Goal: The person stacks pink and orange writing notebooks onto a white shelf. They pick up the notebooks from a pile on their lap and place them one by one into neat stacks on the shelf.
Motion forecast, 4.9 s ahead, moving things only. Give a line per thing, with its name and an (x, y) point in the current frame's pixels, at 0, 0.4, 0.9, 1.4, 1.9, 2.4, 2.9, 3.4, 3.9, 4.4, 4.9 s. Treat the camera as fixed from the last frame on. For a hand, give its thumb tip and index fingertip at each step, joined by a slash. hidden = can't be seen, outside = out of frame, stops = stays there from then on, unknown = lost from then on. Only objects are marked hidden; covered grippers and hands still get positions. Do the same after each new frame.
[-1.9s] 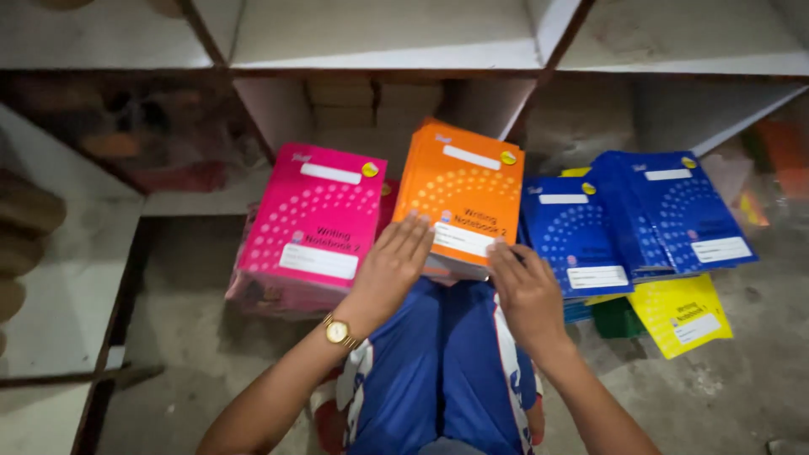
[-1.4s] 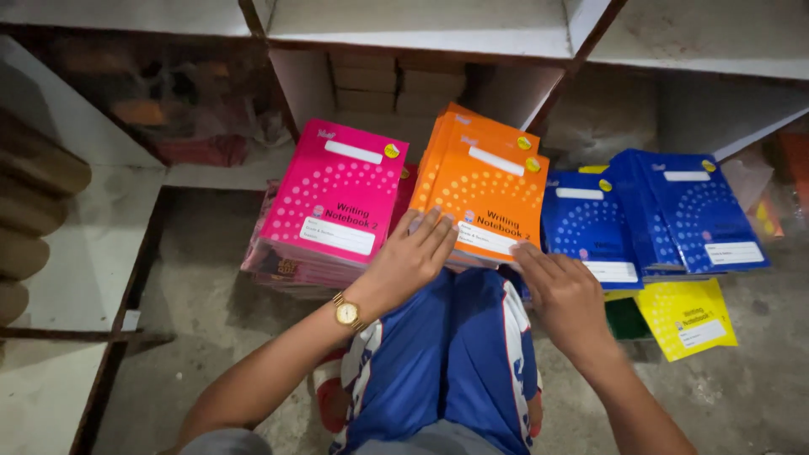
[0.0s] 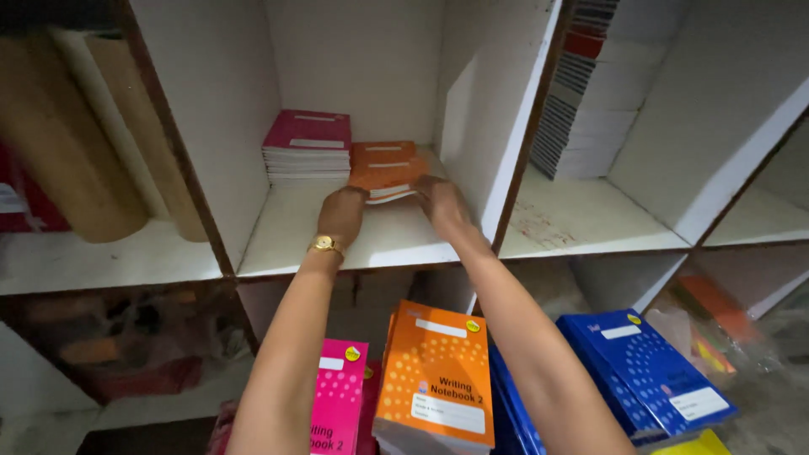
orange writing notebook: (436, 373) (436, 373) (436, 373) (436, 373) (436, 373) (436, 373) (436, 373) (436, 373) (442, 387) (440, 396) (438, 401)
left hand: (359, 200)/(366, 195) (362, 202)/(365, 202) (370, 194)/(368, 196) (372, 195)/(365, 196) (375, 193)/(361, 186) (376, 195)/(357, 185) (374, 193)/(356, 184) (387, 231)/(392, 229) outside/(418, 401) outside/(414, 411) outside/(414, 425)
right hand: (415, 192)/(412, 179) (415, 190)/(417, 182) (421, 194)/(417, 187) (425, 192)/(415, 177) (425, 197)/(421, 175) (426, 200)/(428, 177) (427, 198)/(428, 176) (437, 239)/(424, 229) outside/(472, 410) outside/(471, 425) outside/(473, 436)

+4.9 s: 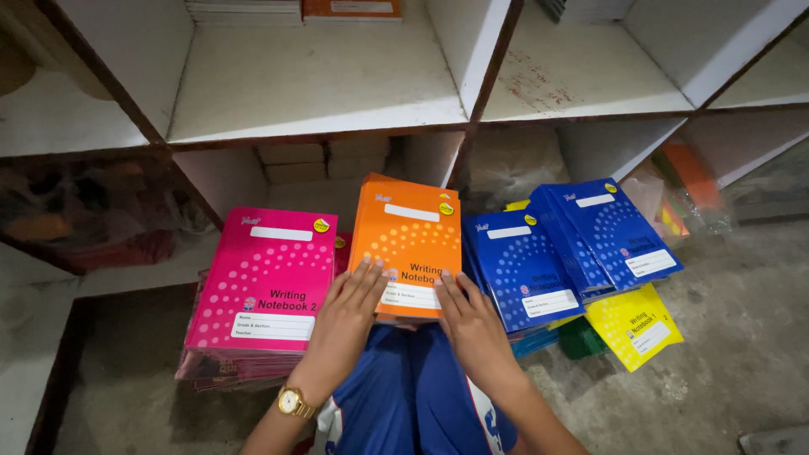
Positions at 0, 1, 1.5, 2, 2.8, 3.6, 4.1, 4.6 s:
orange writing notebook: (406, 249) (396, 89) outside outside outside outside outside outside
left hand: (370, 311)/(384, 272) (320, 151)/(352, 110) (311, 22)/(328, 5) (321, 35)/(321, 34) (307, 31)/(313, 29) (323, 27)/(319, 27) stops
right hand: (441, 320)/(441, 281) (454, 163)/(431, 133) (407, 19)/outside (405, 31)/(393, 7) (400, 13)/(395, 3) (397, 24)/(395, 23) (400, 33)/(389, 14) (404, 26)/(393, 5)

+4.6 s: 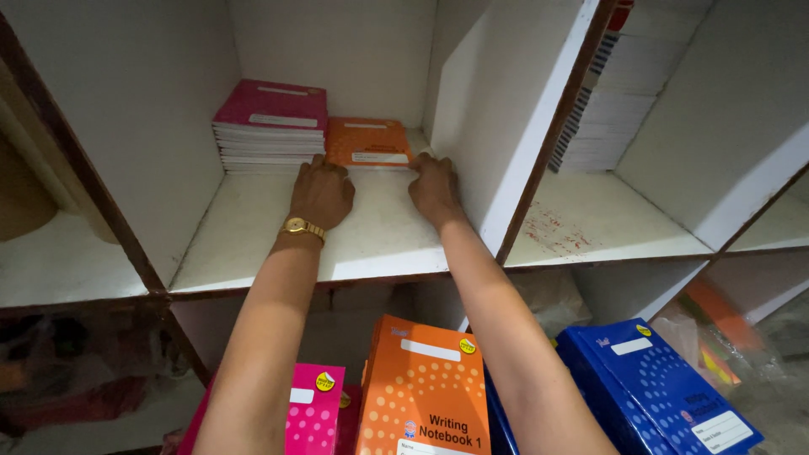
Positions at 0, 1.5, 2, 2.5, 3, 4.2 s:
orange writing notebook: (426, 401) (426, 401) (426, 401) (426, 401) (431, 401) (435, 433)
left hand: (347, 182)/(342, 184) (348, 183)/(339, 175) (349, 168)/(346, 172) (376, 241)/(379, 228) outside/(419, 433) outside
right hand: (423, 179)/(412, 162) (421, 184)/(409, 160) (426, 176)/(412, 158) (434, 253)/(416, 243) outside/(469, 438) outside

